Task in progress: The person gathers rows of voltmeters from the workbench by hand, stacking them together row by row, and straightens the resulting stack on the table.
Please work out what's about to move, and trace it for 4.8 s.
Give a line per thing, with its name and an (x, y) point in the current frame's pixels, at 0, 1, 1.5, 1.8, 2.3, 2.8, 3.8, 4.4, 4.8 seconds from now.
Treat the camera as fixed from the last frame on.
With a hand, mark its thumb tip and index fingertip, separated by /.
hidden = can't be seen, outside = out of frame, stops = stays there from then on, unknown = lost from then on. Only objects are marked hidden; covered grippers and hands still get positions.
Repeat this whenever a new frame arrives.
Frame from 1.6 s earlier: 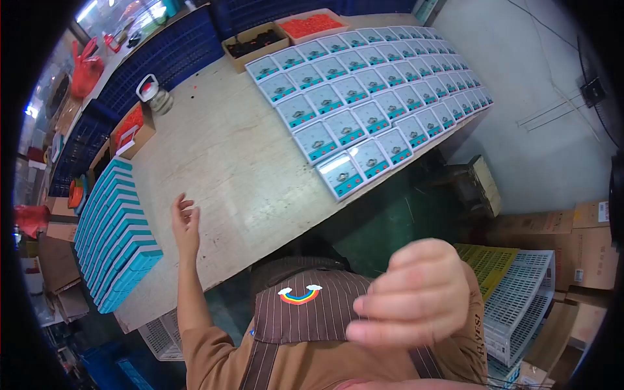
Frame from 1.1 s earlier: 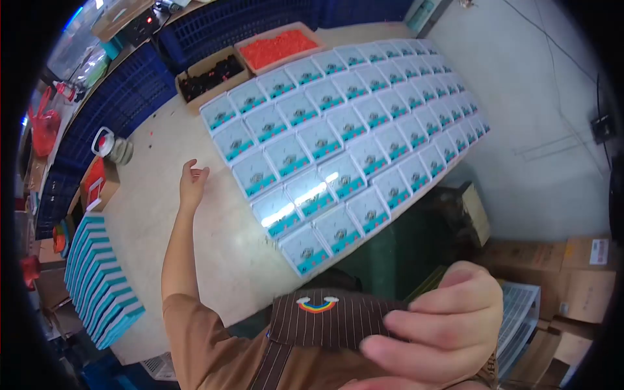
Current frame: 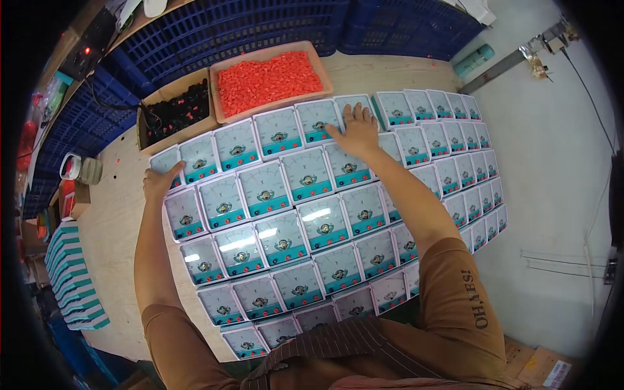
row of six teal and white voltmeters: (256, 137) (249, 139) (248, 140) (248, 139) (247, 139) (219, 133) stops
row of six teal and white voltmeters: (285, 179) (285, 179) (285, 179) (285, 179) (285, 179) (285, 179) (259, 183) (226, 156) (222, 155)
left hand: (182, 166)/(149, 175) (254, 154)/(246, 126) (170, 169)/(136, 176) (174, 169)/(147, 176) (174, 168)/(147, 174) (121, 154)/(129, 169) (187, 208)/(151, 205) (143, 178)/(137, 195) (212, 261)/(181, 251)
right hand: (328, 128)/(352, 106) (328, 123)/(371, 106) (331, 118)/(369, 109) (330, 123)/(373, 108) (331, 120)/(367, 110) (347, 79)/(358, 82) (343, 168)/(384, 142) (338, 103)/(359, 115) (361, 214)/(392, 188)

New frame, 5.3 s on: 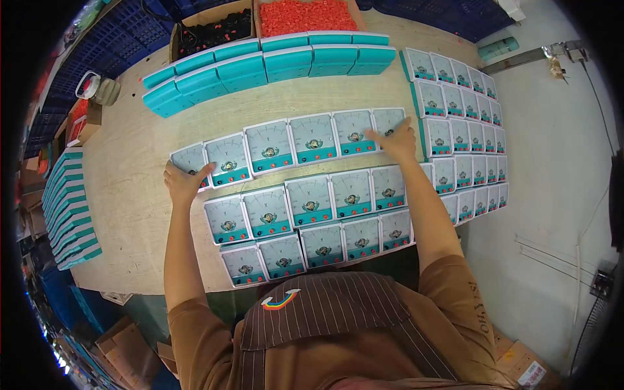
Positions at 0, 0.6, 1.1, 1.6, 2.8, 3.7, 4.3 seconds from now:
row of six teal and white voltmeters: (291, 142) (284, 130) (268, 75) stops
row of six teal and white voltmeters: (331, 196) (331, 196) (331, 196) (295, 176) (277, 93) stops
row of six teal and white voltmeters: (342, 242) (342, 242) (342, 242) (342, 242) (342, 242) (297, 189) (292, 164)
left hand: (211, 167)/(171, 164) (200, 149)/(174, 153) (175, 173)/(157, 164) (214, 202)/(174, 193) (172, 194)/(157, 183) (217, 214)/(178, 209) (212, 189)/(173, 184)
right hand: (370, 131)/(411, 119) (372, 113)/(403, 110) (399, 140)/(424, 119) (341, 172)/(392, 152) (412, 156)/(431, 135) (363, 181)/(410, 160) (369, 157)/(409, 140)

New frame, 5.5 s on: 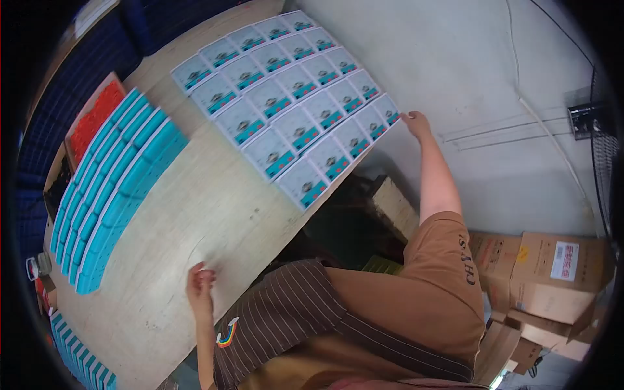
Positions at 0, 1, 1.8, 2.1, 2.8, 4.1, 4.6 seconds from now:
row of five teal and white voltmeters: (351, 138) (276, 213) (153, 258) (129, 249) (111, 243) stops
row of five teal and white voltmeters: (323, 109) (323, 109) (323, 109) (323, 109) (323, 116) (209, 244) (148, 264)
left hand: (207, 273)/(203, 263) (236, 254)/(194, 270) (131, 290)/(115, 303) (101, 284)/(100, 293) (240, 196)/(224, 189) (175, 282)/(151, 296) (122, 298)/(122, 309)
right hand: (400, 113)/(412, 111) (326, 178)/(353, 146) (196, 228)/(208, 181) (162, 194)/(187, 172) (360, 78)/(377, 69) (252, 206)/(272, 161) (182, 207)/(201, 177)

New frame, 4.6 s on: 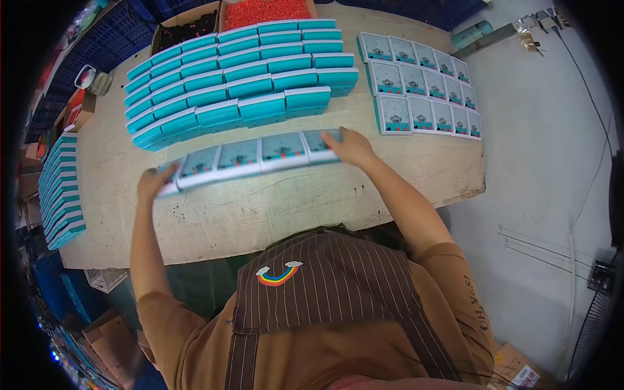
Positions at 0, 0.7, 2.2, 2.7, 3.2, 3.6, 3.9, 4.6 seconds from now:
row of five teal and white voltmeters: (239, 159) (221, 130) stops
row of five teal and white voltmeters: (442, 117) (436, 119) (307, 189) (242, 171) (225, 148) stops
row of five teal and white voltmeters: (435, 84) (435, 84) (435, 84) (435, 84) (435, 84) (437, 85) (437, 95) (354, 180)
left hand: (177, 169)/(161, 178) (360, 154)/(346, 138) (245, 199)/(205, 197) (170, 178)/(164, 193) (277, 135)/(253, 111) (392, 106)/(374, 73) (406, 114)/(378, 95) (297, 196)/(249, 192)
right hand: (320, 139)/(343, 130) (474, 125)/(486, 128) (368, 185)/(397, 163) (328, 141)/(343, 145) (434, 106)/(433, 100) (465, 94)/(479, 95) (459, 99)/(476, 93) (402, 175)/(430, 155)

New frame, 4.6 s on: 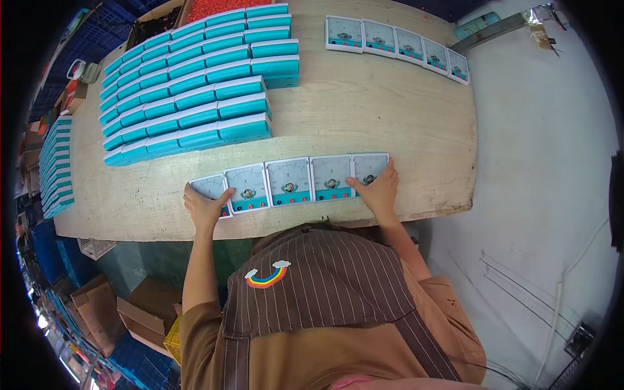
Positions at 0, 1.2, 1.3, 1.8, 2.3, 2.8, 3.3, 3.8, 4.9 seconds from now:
row of five teal and white voltmeters: (289, 181) (169, 162) stops
row of five teal and white voltmeters: (409, 45) (409, 45) (409, 45) (409, 45) (414, 50) (351, 174) (311, 188) (218, 208) (159, 179)
left hand: (229, 192)/(187, 185) (115, 163)/(111, 170) (115, 159)/(105, 165) (340, 78)/(330, 40) (366, 57)/(328, 39) (289, 211)/(252, 202) (254, 206)/(213, 204) (181, 221)/(152, 222) (145, 126)/(134, 100)
right hand: (351, 181)/(393, 161) (254, 130)/(273, 145) (267, 125)/(276, 136) (456, 79)/(458, 84) (445, 62)/(468, 65) (400, 162)/(430, 142) (369, 176)/(409, 156) (294, 206)/(322, 170) (336, 81)/(341, 80)

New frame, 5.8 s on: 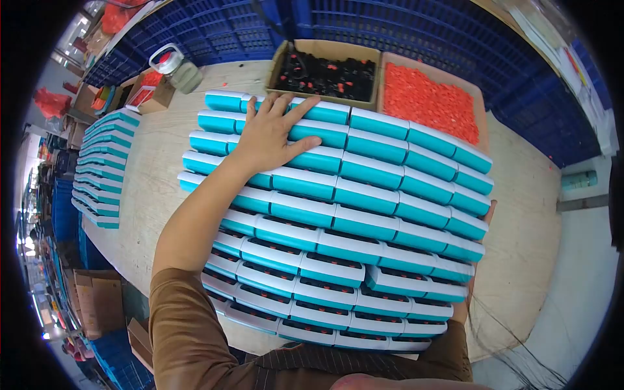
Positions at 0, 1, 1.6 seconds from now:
left hand: (318, 140)/(317, 99) (305, 140)/(305, 96) (252, 291)/(213, 242)

